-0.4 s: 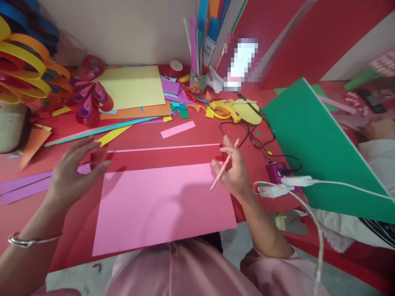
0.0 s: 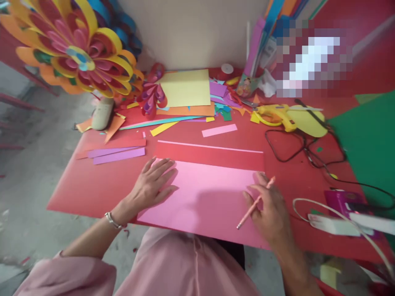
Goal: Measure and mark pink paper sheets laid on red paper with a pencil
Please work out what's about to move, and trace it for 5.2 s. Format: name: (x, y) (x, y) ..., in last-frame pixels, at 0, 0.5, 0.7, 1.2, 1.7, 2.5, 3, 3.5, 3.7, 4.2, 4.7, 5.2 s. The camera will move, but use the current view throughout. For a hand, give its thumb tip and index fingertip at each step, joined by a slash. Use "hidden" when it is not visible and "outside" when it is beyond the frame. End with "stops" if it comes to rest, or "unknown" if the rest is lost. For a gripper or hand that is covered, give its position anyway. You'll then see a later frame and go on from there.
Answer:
pink pencil: (256, 203) (254, 195) (251, 193) (249, 194) (248, 193) (247, 194) (246, 194) (249, 194) (250, 194) (246, 192) (248, 193) (249, 195)
left hand: (175, 186)/(179, 172) (192, 179)/(195, 172) (195, 177)/(199, 173) (193, 173)/(203, 166) (194, 173)/(203, 165) (194, 172)/(203, 166) (195, 173)/(204, 166) (196, 176)/(201, 167) (196, 176)/(201, 167) (194, 174)/(202, 166) (230, 177)/(243, 176) (239, 172)/(254, 169)
right hand: (244, 195)/(248, 188) (242, 185)/(244, 176) (242, 183)/(243, 175) (244, 183)/(243, 178) (244, 182)/(243, 178) (246, 182)/(244, 179) (246, 182)/(244, 179) (243, 182)/(244, 177) (243, 183)/(244, 177) (245, 180)/(243, 178) stops

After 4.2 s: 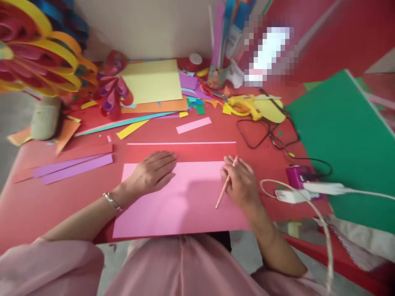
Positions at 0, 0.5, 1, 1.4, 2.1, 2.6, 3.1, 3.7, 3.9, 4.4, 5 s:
pink pencil: (226, 183) (228, 183) (229, 186) (261, 155) (265, 150) (263, 150) stops
left hand: (174, 174)/(181, 165) (209, 172)/(221, 169) (218, 164)/(231, 160) (218, 170)/(230, 160) (218, 175)/(231, 158) stops
right hand: (225, 171)/(222, 170) (226, 172)/(222, 170) (224, 170)/(223, 167) (249, 138)/(241, 136) (248, 137)/(242, 145) (242, 138)/(240, 146) stops

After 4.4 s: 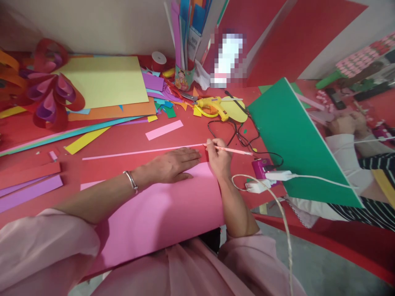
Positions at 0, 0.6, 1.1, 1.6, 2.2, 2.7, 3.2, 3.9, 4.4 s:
left hand: (193, 178)/(204, 160) (193, 177)/(204, 160) (193, 178)/(205, 159) (193, 178)/(206, 160) (193, 177)/(207, 159) (193, 178)/(207, 160) (193, 178)/(206, 159) (180, 188)/(192, 163) (175, 187)/(186, 165)
right hand: (209, 140)/(208, 146) (211, 140)/(210, 146) (201, 142)/(202, 148) (200, 143)/(201, 147) (200, 143)/(201, 147) (199, 142)/(200, 148) (201, 142)/(202, 148) (204, 140)/(204, 146) (202, 140)/(204, 143)

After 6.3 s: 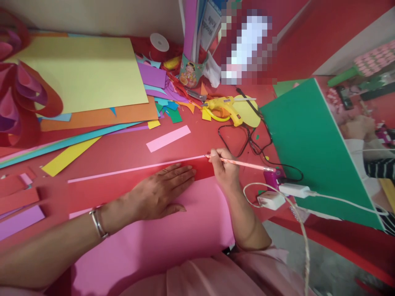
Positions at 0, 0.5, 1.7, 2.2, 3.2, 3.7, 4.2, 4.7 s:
pink pencil: (239, 163) (240, 163) (248, 161) (248, 161) (231, 164) stops
right hand: (212, 151)/(211, 160) (214, 151)/(212, 160) (222, 149)/(219, 157) (222, 149)/(219, 158) (203, 154)/(202, 162) stops

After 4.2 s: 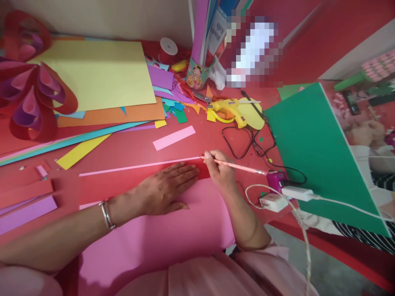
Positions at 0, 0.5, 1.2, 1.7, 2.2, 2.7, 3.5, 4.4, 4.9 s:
pink pencil: (233, 165) (233, 166) (235, 166) (223, 165) (224, 162) (224, 162) (223, 161) (220, 159) (216, 160)
left hand: (188, 209)/(200, 178) (188, 209)/(200, 178) (188, 208)/(200, 178) (190, 210)/(200, 177) (190, 210)/(200, 177) (189, 209)/(200, 176) (189, 210)/(201, 177) (189, 211)/(201, 177) (179, 209)/(189, 181)
right hand: (206, 154)/(205, 160) (206, 154)/(205, 161) (208, 154)/(207, 161) (197, 155)/(197, 163) (198, 153)/(198, 161) (197, 153)/(197, 162) (197, 153)/(197, 162) (189, 153)/(190, 161) (188, 154)/(189, 162)

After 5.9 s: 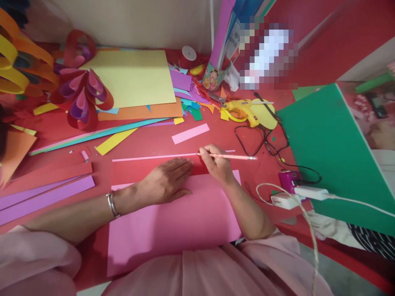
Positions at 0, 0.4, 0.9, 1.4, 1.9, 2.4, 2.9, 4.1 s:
pink pencil: (227, 156) (227, 156) (227, 157) (232, 160) (218, 154) (217, 155) stops
left hand: (191, 192)/(195, 171) (191, 191)/(195, 170) (192, 192)/(194, 171) (193, 195)/(194, 171) (193, 196)/(193, 172) (193, 194)/(194, 171) (192, 194)/(194, 172) (181, 201)/(180, 170)
right hand: (202, 149)/(203, 157) (201, 149)/(203, 158) (202, 149)/(203, 157) (197, 153)/(201, 159) (192, 149)/(198, 157) (190, 150)/(196, 158) (190, 150)/(196, 158) (186, 149)/(192, 158)

